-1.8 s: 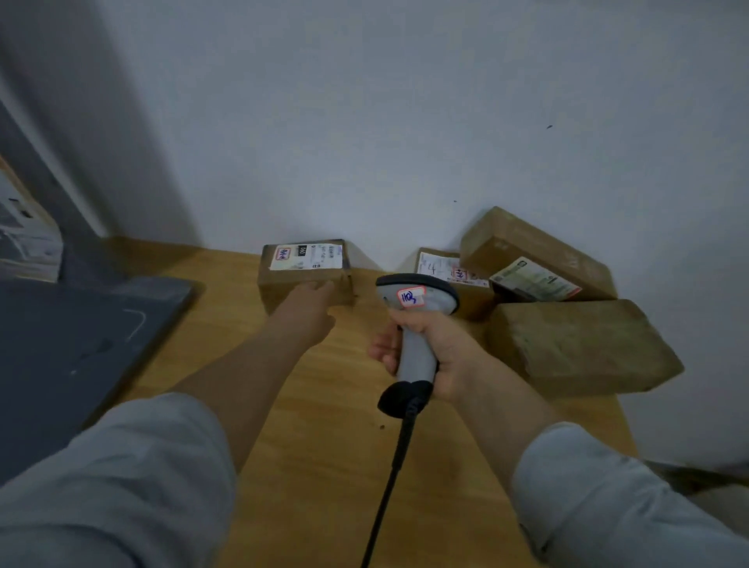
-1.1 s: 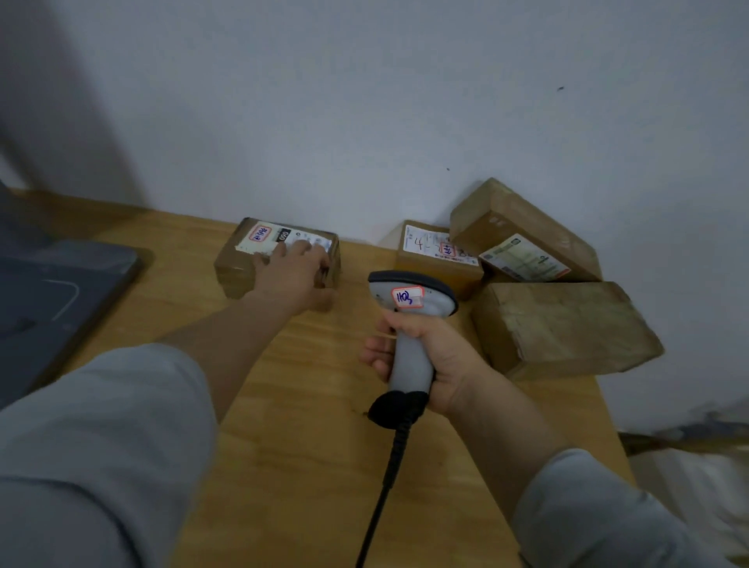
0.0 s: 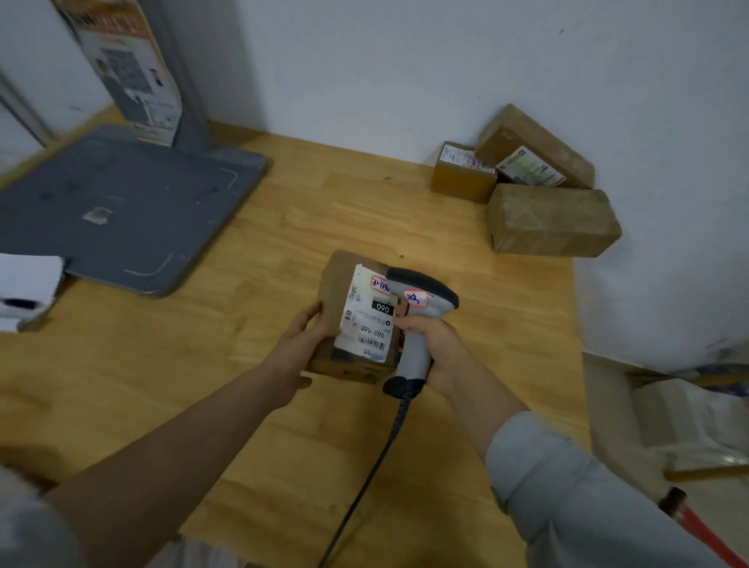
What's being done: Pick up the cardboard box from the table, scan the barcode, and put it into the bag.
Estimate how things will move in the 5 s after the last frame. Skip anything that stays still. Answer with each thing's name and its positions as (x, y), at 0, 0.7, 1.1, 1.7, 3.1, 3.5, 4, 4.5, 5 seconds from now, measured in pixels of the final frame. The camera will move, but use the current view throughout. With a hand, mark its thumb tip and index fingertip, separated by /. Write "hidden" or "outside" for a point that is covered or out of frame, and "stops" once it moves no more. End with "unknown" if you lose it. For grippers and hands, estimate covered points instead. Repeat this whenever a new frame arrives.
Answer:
gray handheld barcode scanner: (418, 326) (291, 399) (182, 424) (81, 460) (59, 434) (420, 293) (605, 255) (592, 263) (565, 301)
small cardboard box with white label: (357, 319) (149, 362) (79, 374) (4, 399) outside hidden hidden hidden hidden
large taped cardboard box marked 2-2-7: (550, 220) (550, 220) (550, 220) (550, 220) (550, 220) (550, 220) (550, 220) (552, 222) (470, 265)
left hand: (344, 330)/(328, 308) (161, 297)/(131, 283) (86, 295)/(50, 277) outside outside (329, 286)/(311, 235) (534, 248)/(520, 206) (531, 241)/(545, 200) (457, 293)/(471, 243)
right hand: (388, 327)/(390, 321) (264, 434)/(276, 425) (162, 464)/(171, 439) (70, 493)/(71, 488) outside/(17, 453) (383, 267)/(385, 289) (575, 243)/(586, 246) (566, 252)/(574, 253) (533, 290)/(543, 293)

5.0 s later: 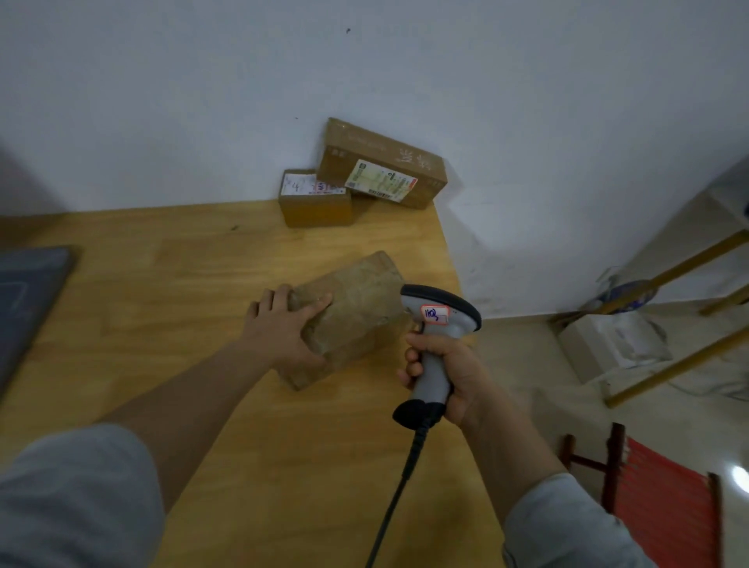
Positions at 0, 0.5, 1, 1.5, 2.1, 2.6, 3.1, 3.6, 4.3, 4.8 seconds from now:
gray handheld barcode scanner: (435, 345) (381, 496) (336, 546) (224, 559) outside outside outside hidden outside outside
large taped cardboard box marked 2-2-7: (339, 316) (265, 449) (219, 408) (147, 385) (73, 418) outside outside hidden hidden hidden
left hand: (331, 358)/(332, 291) (218, 529)/(230, 429) (168, 492)/(156, 405) (116, 488)/(91, 456) (57, 527)/(16, 507) outside outside unknown
right hand: (400, 342)/(410, 344) (335, 486)/(348, 498) (284, 538)/(296, 549) (164, 563)/outside outside outside outside unknown

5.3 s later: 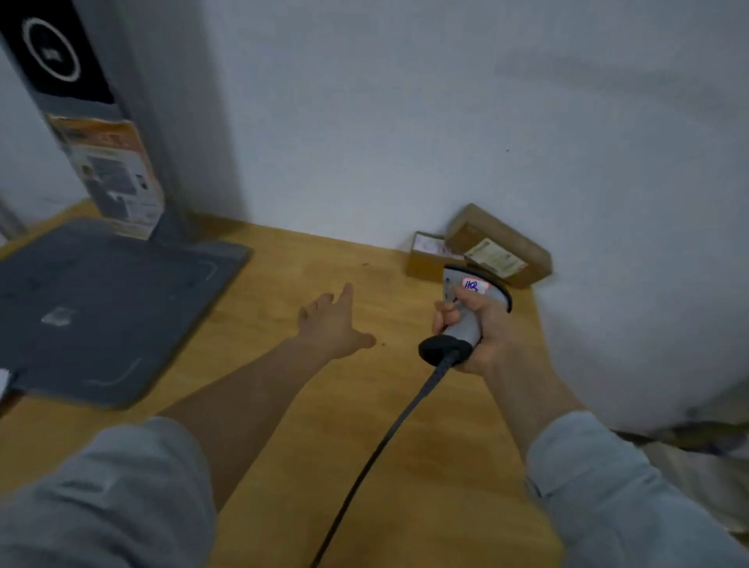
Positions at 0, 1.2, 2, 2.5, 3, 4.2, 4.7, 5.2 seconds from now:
gray handheld barcode scanner: (468, 310) (530, 316) (440, 408) (384, 465) (319, 465) outside hidden hidden
long cardboard box with green-white label: (499, 247) (513, 247) (325, 280) (226, 310) (124, 331) hidden hidden hidden
left hand: (374, 339)/(343, 280) (487, 251)/(478, 207) (297, 245)/(274, 237) (191, 263)/(176, 249) (73, 276)/(65, 258) unknown
right hand: (445, 287)/(441, 301) (507, 303)/(512, 306) (389, 409)/(408, 418) (322, 466)/(344, 482) (252, 471)/(269, 479) outside unknown

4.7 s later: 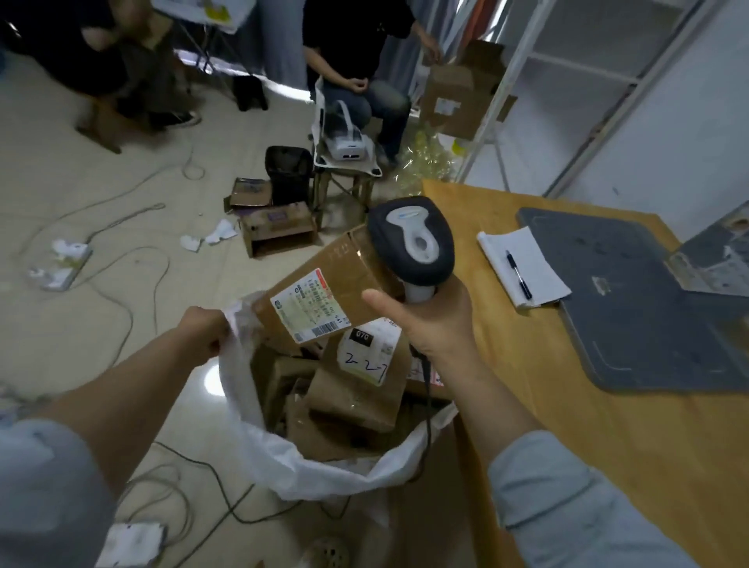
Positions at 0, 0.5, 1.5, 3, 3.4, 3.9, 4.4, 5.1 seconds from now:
gray handheld barcode scanner: (414, 260) (264, 325) (296, 367) outside outside outside outside outside
long cardboard box with green-white label: (324, 295) (264, 372) (271, 348) stops
large white woven bag: (334, 404) (339, 375) (336, 388) hidden hidden hidden hidden hidden
left hand: (222, 331)/(229, 330) (216, 321)/(210, 327) (215, 355)/(205, 355) outside outside outside outside outside
right hand: (367, 289)/(398, 259) (270, 363)/(280, 308) (276, 392)/(290, 375) outside outside outside outside outside

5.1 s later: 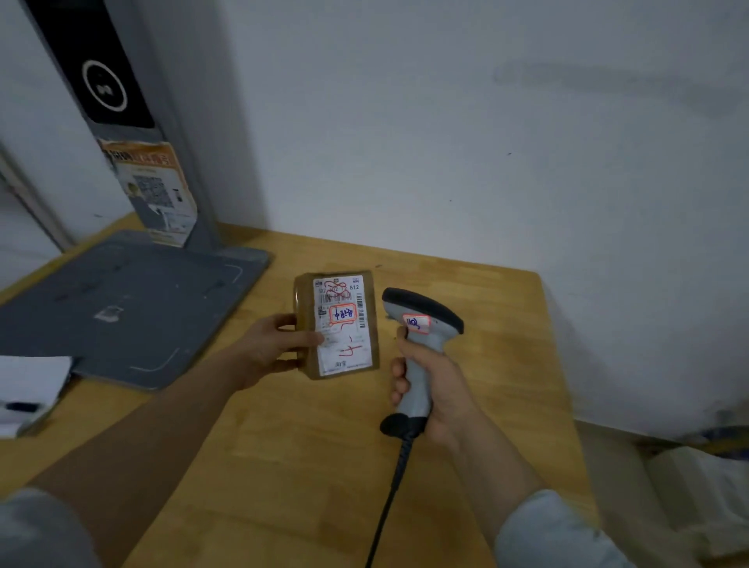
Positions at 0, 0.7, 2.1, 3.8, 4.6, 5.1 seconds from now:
gray handheld barcode scanner: (417, 354) (323, 355) (232, 386) outside outside outside
small yellow-brown box with red scribbles: (337, 323) (245, 290) (138, 369) outside outside outside
left hand: (325, 344)/(314, 323) (267, 333)/(248, 310) (112, 430)/(135, 406) outside outside outside
right hand: (389, 345)/(393, 347) (281, 341)/(285, 351) (161, 395)/(203, 377) outside outside outside

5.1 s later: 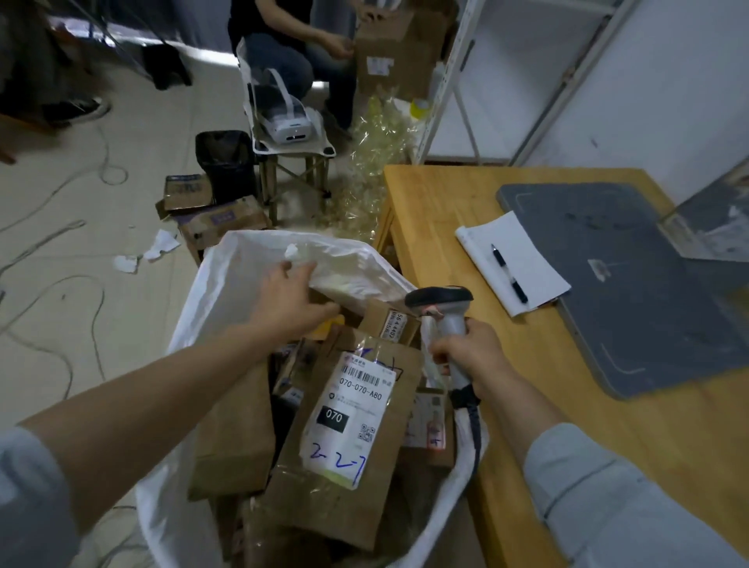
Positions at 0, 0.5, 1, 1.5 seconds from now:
gray handheld barcode scanner: (448, 333) (508, 399) (640, 533) outside
left hand: (339, 304)/(308, 251) (376, 464)/(360, 344) (557, 518)/(541, 444) outside
right hand: (433, 352)/(438, 338) (481, 411)/(490, 400) (600, 514)/(599, 519) outside

